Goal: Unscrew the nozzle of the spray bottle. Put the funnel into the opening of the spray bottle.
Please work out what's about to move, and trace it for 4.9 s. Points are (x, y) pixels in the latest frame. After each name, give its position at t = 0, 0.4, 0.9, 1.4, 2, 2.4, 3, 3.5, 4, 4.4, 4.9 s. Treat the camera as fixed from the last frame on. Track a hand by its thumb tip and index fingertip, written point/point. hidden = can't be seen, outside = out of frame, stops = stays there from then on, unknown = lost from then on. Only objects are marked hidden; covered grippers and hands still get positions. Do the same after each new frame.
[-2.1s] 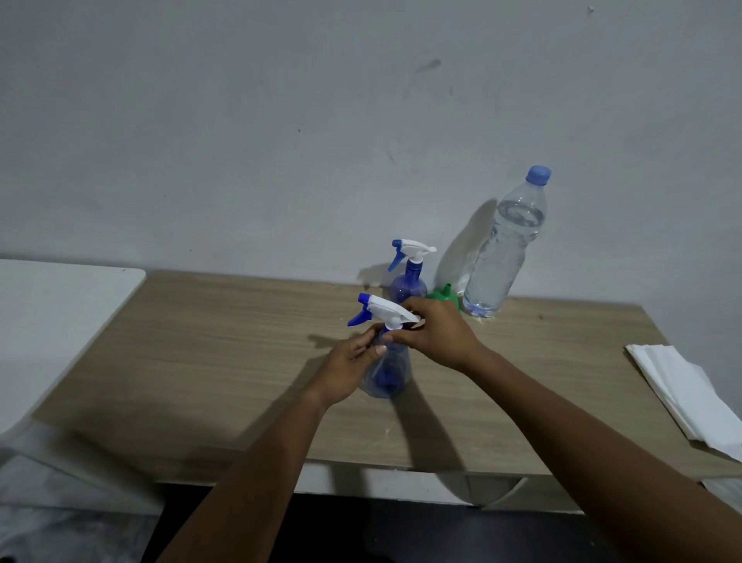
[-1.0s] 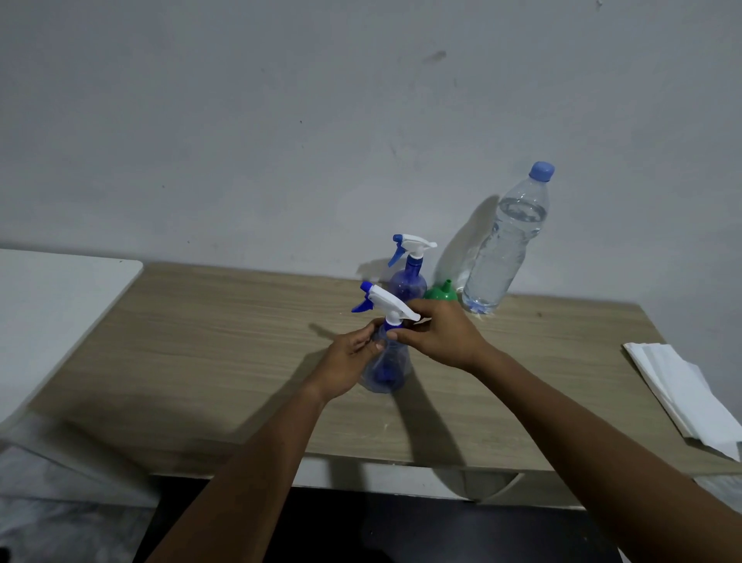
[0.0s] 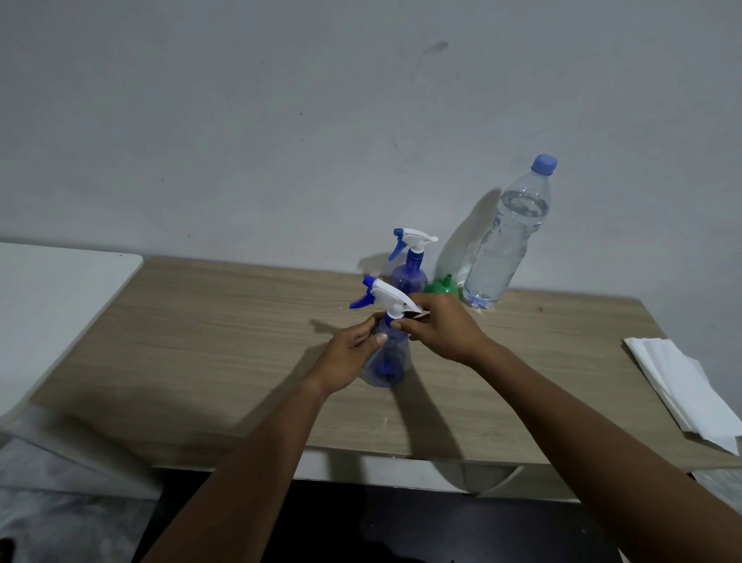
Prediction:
white and blue spray nozzle with tube: (388, 297) (395, 282) (453, 168) (403, 327) stops
green funnel: (444, 287) (444, 287) (444, 287) (444, 287) (444, 287) (445, 290) (442, 290) (431, 299) (423, 284) (410, 294) (399, 306)
left hand: (381, 339)/(385, 313) (383, 336)/(386, 314) (400, 343)/(388, 308) (401, 348)/(402, 317) (398, 359)/(402, 329) (398, 360)/(398, 331) (399, 357)/(396, 325) (403, 357)/(397, 324) (402, 355)/(398, 328) stops
right hand: (390, 324)/(396, 315) (401, 310)/(396, 303) (457, 210)/(460, 192) (415, 338)/(414, 325) (424, 319)/(426, 313) (447, 281)/(453, 272) (453, 291)/(462, 294) (430, 326)/(432, 316) (412, 321)/(412, 305) (404, 330)/(403, 308) (404, 336)/(402, 316)

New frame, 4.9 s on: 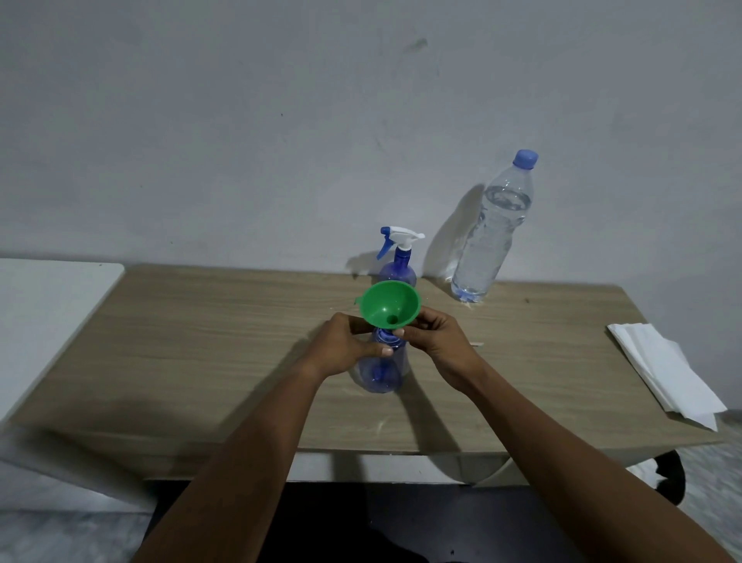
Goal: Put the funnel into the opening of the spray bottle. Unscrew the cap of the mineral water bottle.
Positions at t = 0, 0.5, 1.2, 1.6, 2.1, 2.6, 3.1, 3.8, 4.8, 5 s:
green funnel: (390, 305) (395, 308) (406, 304) stops
clear mineral water bottle: (494, 233) (494, 233) (494, 233) (494, 233) (513, 260) (532, 327) (486, 311) stops
light blue bottle cap: (525, 159) (525, 159) (525, 159) (525, 159) (580, 200) (580, 227) (546, 228) (555, 224) (575, 224) (577, 223)
left hand: (394, 354)/(387, 329) (391, 354)/(386, 329) (457, 383)/(439, 394) (529, 250)/(503, 234) (573, 238)/(544, 206) (575, 278)/(554, 256) (546, 267)/(537, 247) (549, 261)/(526, 233) (547, 265)/(529, 236) (547, 265)/(532, 249)
right hand: (396, 334)/(392, 314) (407, 341)/(405, 325) (486, 317)/(486, 307) (538, 164)/(539, 140) (575, 211)/(566, 198) (565, 233)/(558, 224) (533, 241)/(536, 229) (538, 229)/(523, 215) (543, 229)/(541, 235) (553, 230)/(527, 236)

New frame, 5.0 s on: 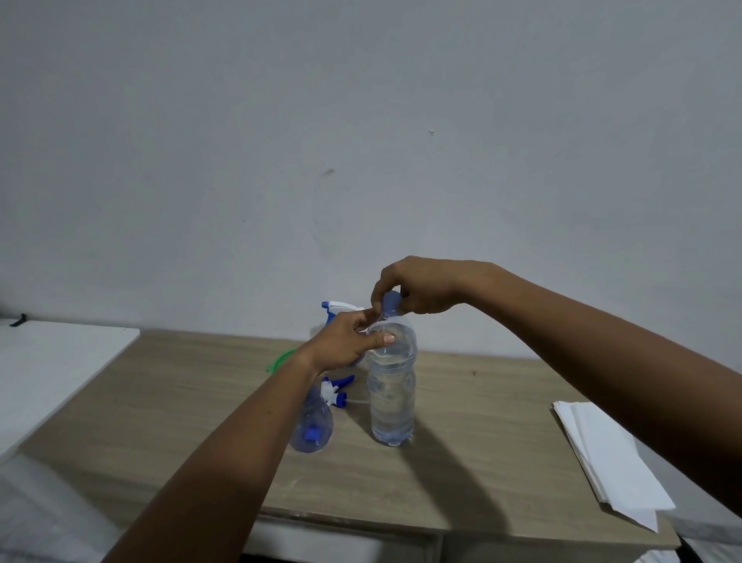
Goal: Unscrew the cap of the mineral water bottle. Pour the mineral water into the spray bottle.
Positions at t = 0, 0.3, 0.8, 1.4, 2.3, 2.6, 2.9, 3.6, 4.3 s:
clear mineral water bottle: (392, 378) (391, 378) (393, 371) (391, 370) (387, 375) (376, 378) (375, 389) (383, 418) (400, 429)
light blue bottle cap: (391, 301) (391, 292) (436, 423) (435, 453) stops
left hand: (396, 334)/(396, 321) (398, 334)/(398, 313) (394, 338)/(396, 311) (392, 340)/(393, 312) (281, 352)/(251, 315) (297, 416)/(287, 375) (305, 419)/(297, 392) (303, 416)/(301, 400) (304, 417)/(302, 399)
right hand: (397, 306)/(378, 311) (392, 302)/(380, 289) (430, 436)/(434, 424) (422, 464)/(434, 448) (361, 371)/(396, 329) (345, 379)/(393, 332) (344, 382)/(383, 342) (346, 411)/(351, 361) (351, 419)/(352, 372)

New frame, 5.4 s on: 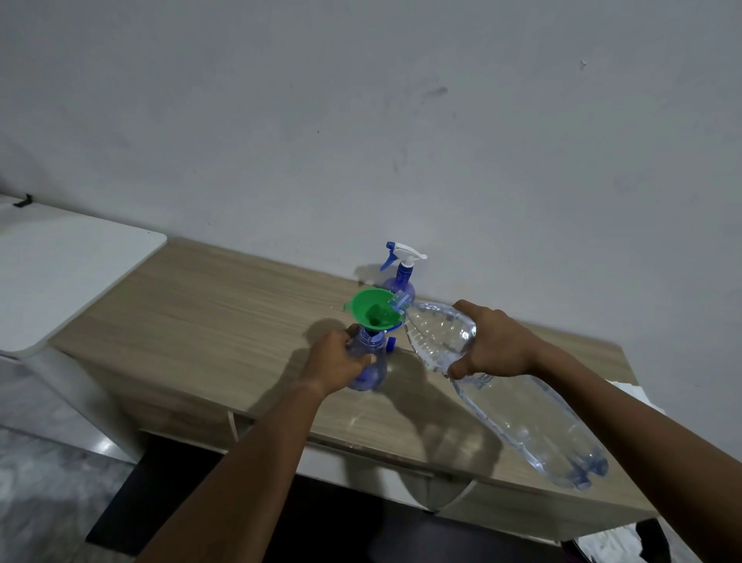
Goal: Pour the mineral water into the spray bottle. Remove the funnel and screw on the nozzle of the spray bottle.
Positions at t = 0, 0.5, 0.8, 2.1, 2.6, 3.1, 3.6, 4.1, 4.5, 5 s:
blue conical spray bottle: (368, 361) (367, 361) (367, 362) (365, 362) (360, 372) (357, 373) (350, 363) (337, 355) (337, 353) (339, 345)
white and blue spray nozzle with tube: (391, 344) (391, 344) (391, 344) (391, 344) (391, 344) (391, 344) (391, 344) (391, 344) (391, 344) (375, 333)
green funnel: (376, 309) (376, 309) (376, 309) (376, 309) (376, 309) (368, 319) (384, 296) (381, 375) stops
clear mineral water bottle: (496, 390) (496, 393) (490, 389) (471, 331) stops
left hand: (370, 360)/(369, 343) (371, 359)/(367, 346) (370, 361)/(369, 346) (374, 360)/(368, 339) (363, 367)/(364, 345) (357, 370)/(359, 344) (346, 366)/(354, 336) (336, 357)/(341, 325) (334, 355)/(338, 322) (335, 344)/(339, 314)
right hand: (445, 374)/(444, 322) (445, 376)/(443, 327) (445, 375)/(445, 326) (444, 333)/(512, 304) (372, 362)/(390, 327) (359, 349)/(373, 315) (372, 327)/(382, 298) (375, 394)/(389, 358) (368, 386)/(393, 332) (377, 349)/(383, 334)

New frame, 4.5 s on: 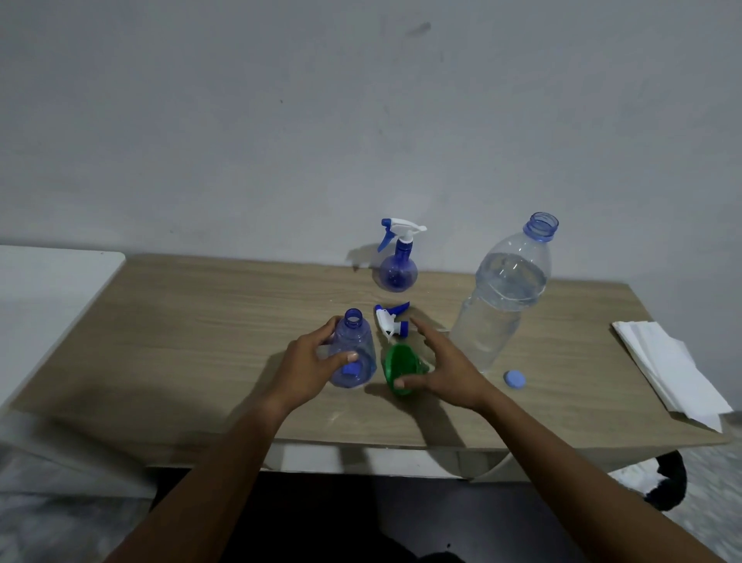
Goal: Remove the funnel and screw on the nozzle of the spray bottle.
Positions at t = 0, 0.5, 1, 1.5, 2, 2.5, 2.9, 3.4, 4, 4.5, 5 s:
white and blue spray nozzle with tube: (388, 322) (386, 323) (373, 284) (378, 194) (367, 222) (356, 282) (359, 286) stops
left hand: (352, 357)/(350, 321) (350, 345)/(349, 312) stops
right hand: (397, 383)/(409, 318) (391, 337)/(392, 319) (383, 300)/(381, 295) (378, 229)/(370, 212) (369, 252)/(361, 241) (356, 306)/(349, 292) (349, 313)/(347, 306) (358, 313)/(360, 295) (345, 314)/(360, 305) (359, 320)/(360, 301) (352, 308)/(346, 302)

